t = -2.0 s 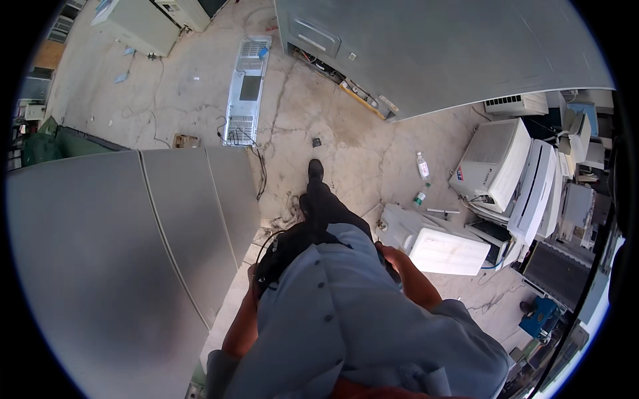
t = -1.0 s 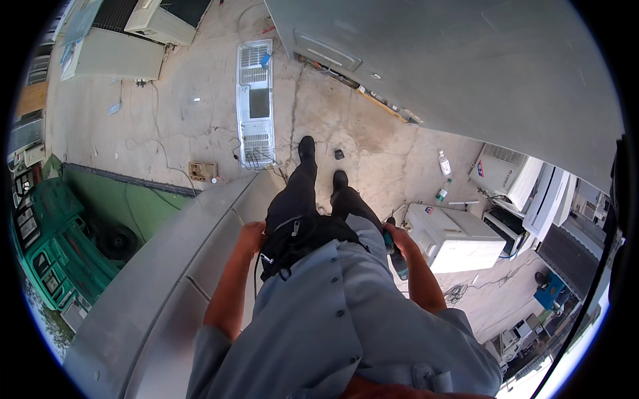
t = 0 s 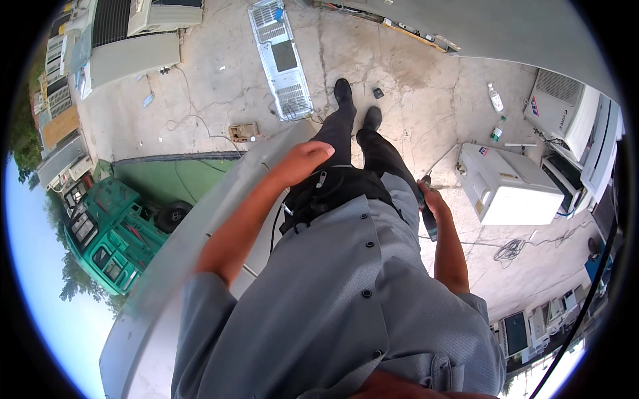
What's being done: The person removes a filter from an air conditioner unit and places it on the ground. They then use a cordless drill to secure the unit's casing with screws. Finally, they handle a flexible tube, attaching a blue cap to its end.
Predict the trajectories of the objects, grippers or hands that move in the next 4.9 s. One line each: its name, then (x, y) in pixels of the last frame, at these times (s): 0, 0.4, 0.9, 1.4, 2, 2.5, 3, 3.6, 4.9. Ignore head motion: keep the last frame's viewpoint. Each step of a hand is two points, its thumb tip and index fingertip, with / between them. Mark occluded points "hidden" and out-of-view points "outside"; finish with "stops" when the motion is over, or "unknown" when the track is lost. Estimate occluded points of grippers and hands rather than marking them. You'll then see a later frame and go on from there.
teal cordless drill: (427, 210) (437, 206) (441, 210) (441, 216) (435, 194) (415, 96) (403, 82) (427, 70) (397, 65)
left hand: (331, 152)/(331, 152) (396, 192)/(390, 177) (377, 189)/(377, 170) (309, 205)/(311, 192) (289, 143)/(295, 154) (295, 113)/(295, 116) (312, 87)/(311, 89) (277, 97)/(273, 97) (276, 84)/(273, 84)
right hand: (418, 182)/(416, 196) (425, 175)/(425, 192) (436, 181)/(430, 198) (436, 185)/(430, 201) (423, 178)/(433, 191) (404, 94)/(417, 93) (398, 87)/(406, 76) (408, 78)/(411, 68) (393, 59)/(399, 48)

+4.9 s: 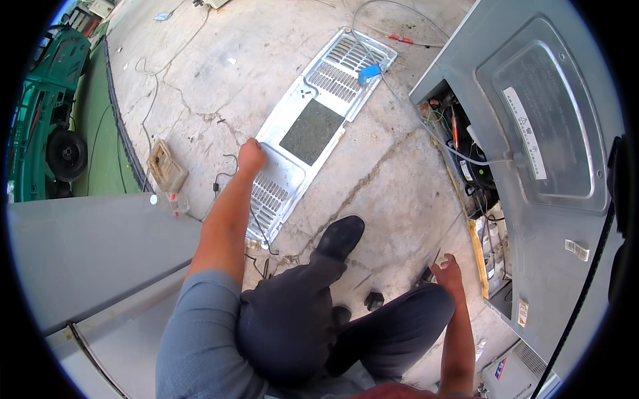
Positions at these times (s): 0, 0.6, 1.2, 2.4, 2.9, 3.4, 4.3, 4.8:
left hand: (261, 152)/(258, 147) (266, 155)/(267, 152) (268, 160)/(267, 159) (282, 180)/(287, 188) (253, 178)/(262, 180) (248, 172)/(252, 179) (217, 162)/(226, 158) (238, 177)/(232, 177)
right hand: (431, 266)/(446, 255) (429, 253)/(436, 245) (353, 202)/(356, 192) (291, 200)/(294, 194) (323, 181)/(323, 183) (315, 178)/(316, 186) (318, 187)/(316, 191) (311, 189)/(311, 191)

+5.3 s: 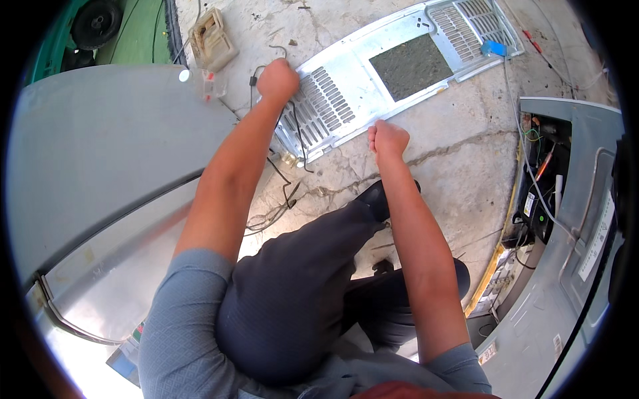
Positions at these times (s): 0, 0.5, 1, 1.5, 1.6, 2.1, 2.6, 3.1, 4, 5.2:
vented metal cover panel: (397, 74) (397, 74) (397, 74) (397, 74) (397, 74) (397, 74) (397, 74) (397, 64) (409, 68) (420, 57)
bent black wire: (288, 110) (257, 112) (256, 106) (264, 109) (267, 108) (278, 96) hidden hidden hidden outside
left hand: (289, 71)/(287, 68) (258, 69)/(253, 71) (244, 81)/(239, 79) (249, 93)/(245, 94) (254, 93)/(249, 95) (256, 84)/(249, 88) outside (312, 57)/(302, 59) (339, 57)/(304, 57) (411, 34)/(381, 30)
right hand: (377, 122)/(374, 127) (285, 183)/(297, 179) (310, 167)/(318, 164) (566, 34)/(564, 28) (484, 116)/(485, 109) (451, 175)/(448, 166) (451, 177)/(445, 173) (404, 142)/(396, 141) (393, 123)/(389, 122) (446, 171)/(439, 167)

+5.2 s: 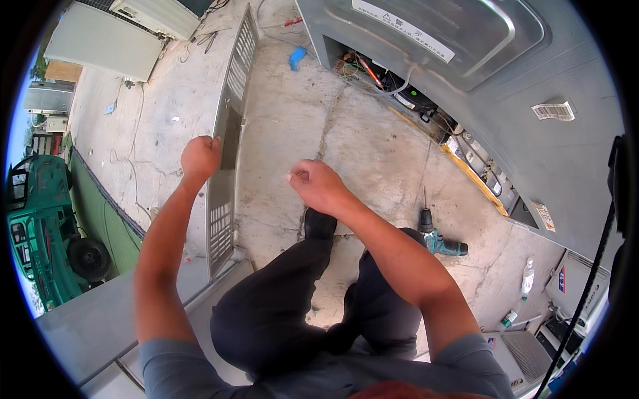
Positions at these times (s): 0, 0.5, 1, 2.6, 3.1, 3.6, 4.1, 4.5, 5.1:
vented metal cover panel: (230, 145) (177, 89) (288, 121) (349, 186) (353, 188) (353, 188) (358, 186) (370, 185) (393, 203)
left hand: (218, 139)/(209, 152) (150, 95)/(153, 122) (283, 145)/(287, 159) (337, 220)/(327, 230) (344, 223)/(333, 233) (346, 220)/(333, 232) (347, 223)/(333, 233) (338, 205)/(330, 210) (368, 213)/(354, 221)
right hand: (289, 178)/(295, 177) (301, 155)/(305, 149) (330, 111)/(340, 101) (360, 151)/(367, 152) (361, 151)/(363, 150) (364, 145)/(364, 143) (371, 145)/(369, 145) (385, 144)/(383, 144) (413, 158)/(413, 155)

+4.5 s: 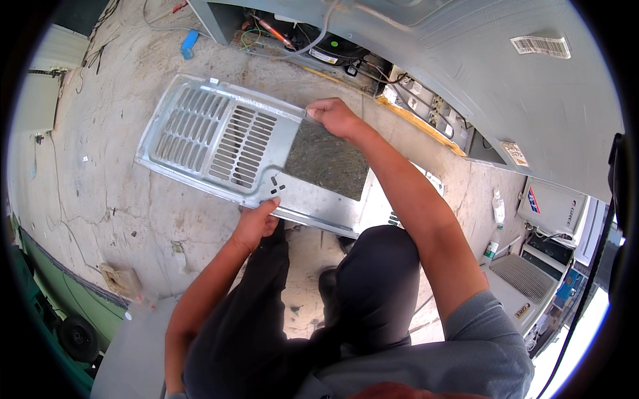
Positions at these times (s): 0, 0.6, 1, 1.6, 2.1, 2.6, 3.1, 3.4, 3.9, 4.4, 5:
vented metal cover panel: (305, 163) (343, 176) (359, 172) (393, 175) (390, 171) (398, 164) (395, 159) (401, 152) (390, 156) (343, 152) (342, 154)
left hand: (276, 199)/(268, 208) (313, 200)/(299, 214) (318, 181)/(299, 201) (292, 142)/(286, 166) (267, 134)/(273, 149) (266, 123)/(268, 140) (266, 126)/(272, 141) (268, 115)/(282, 128) (264, 129)/(269, 142) (261, 157)/(256, 171) (262, 159)/(259, 171)
right hand: (310, 112)/(307, 112) (347, 119)/(345, 116) (426, 190)/(418, 188) (438, 218)/(426, 224) (429, 209)/(420, 205) (438, 202)/(430, 196) (434, 198)/(426, 191) (439, 196)/(431, 188) (425, 201)/(413, 208) (459, 128)/(454, 112) (452, 136)/(450, 116)

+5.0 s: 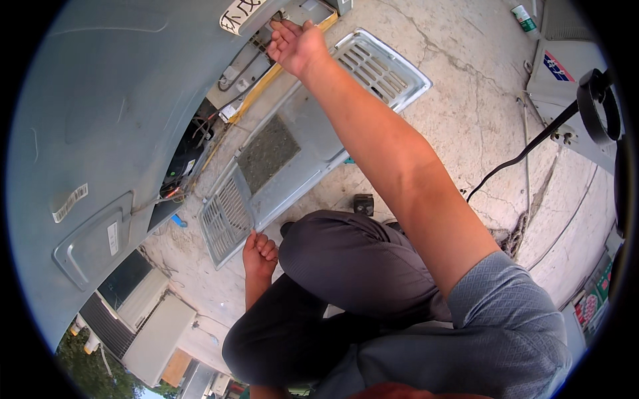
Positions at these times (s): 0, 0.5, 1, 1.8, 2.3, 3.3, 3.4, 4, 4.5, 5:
vented metal cover panel: (291, 153) (291, 153) (291, 151) (290, 150) (281, 145) (255, 145) (251, 145) (243, 147) (241, 148) (238, 144)
left hand: (252, 230)/(257, 238) (251, 229)/(256, 239) (254, 229)/(258, 239) (253, 226)/(257, 238) (232, 225)/(240, 241) (210, 221)/(219, 232) (208, 220)/(218, 230) (200, 217)/(215, 215) (199, 216)/(215, 212) (197, 215)/(213, 210)
right hand: (309, 23)/(281, 22) (316, 21)/(289, 21) (288, 35)/(281, 16) (340, 38)/(301, 51) (369, 99)/(366, 109) (349, 73)/(346, 78) (348, 72)/(345, 76) (338, 63)/(337, 69) (333, 62)/(334, 68) (330, 61)/(330, 66)

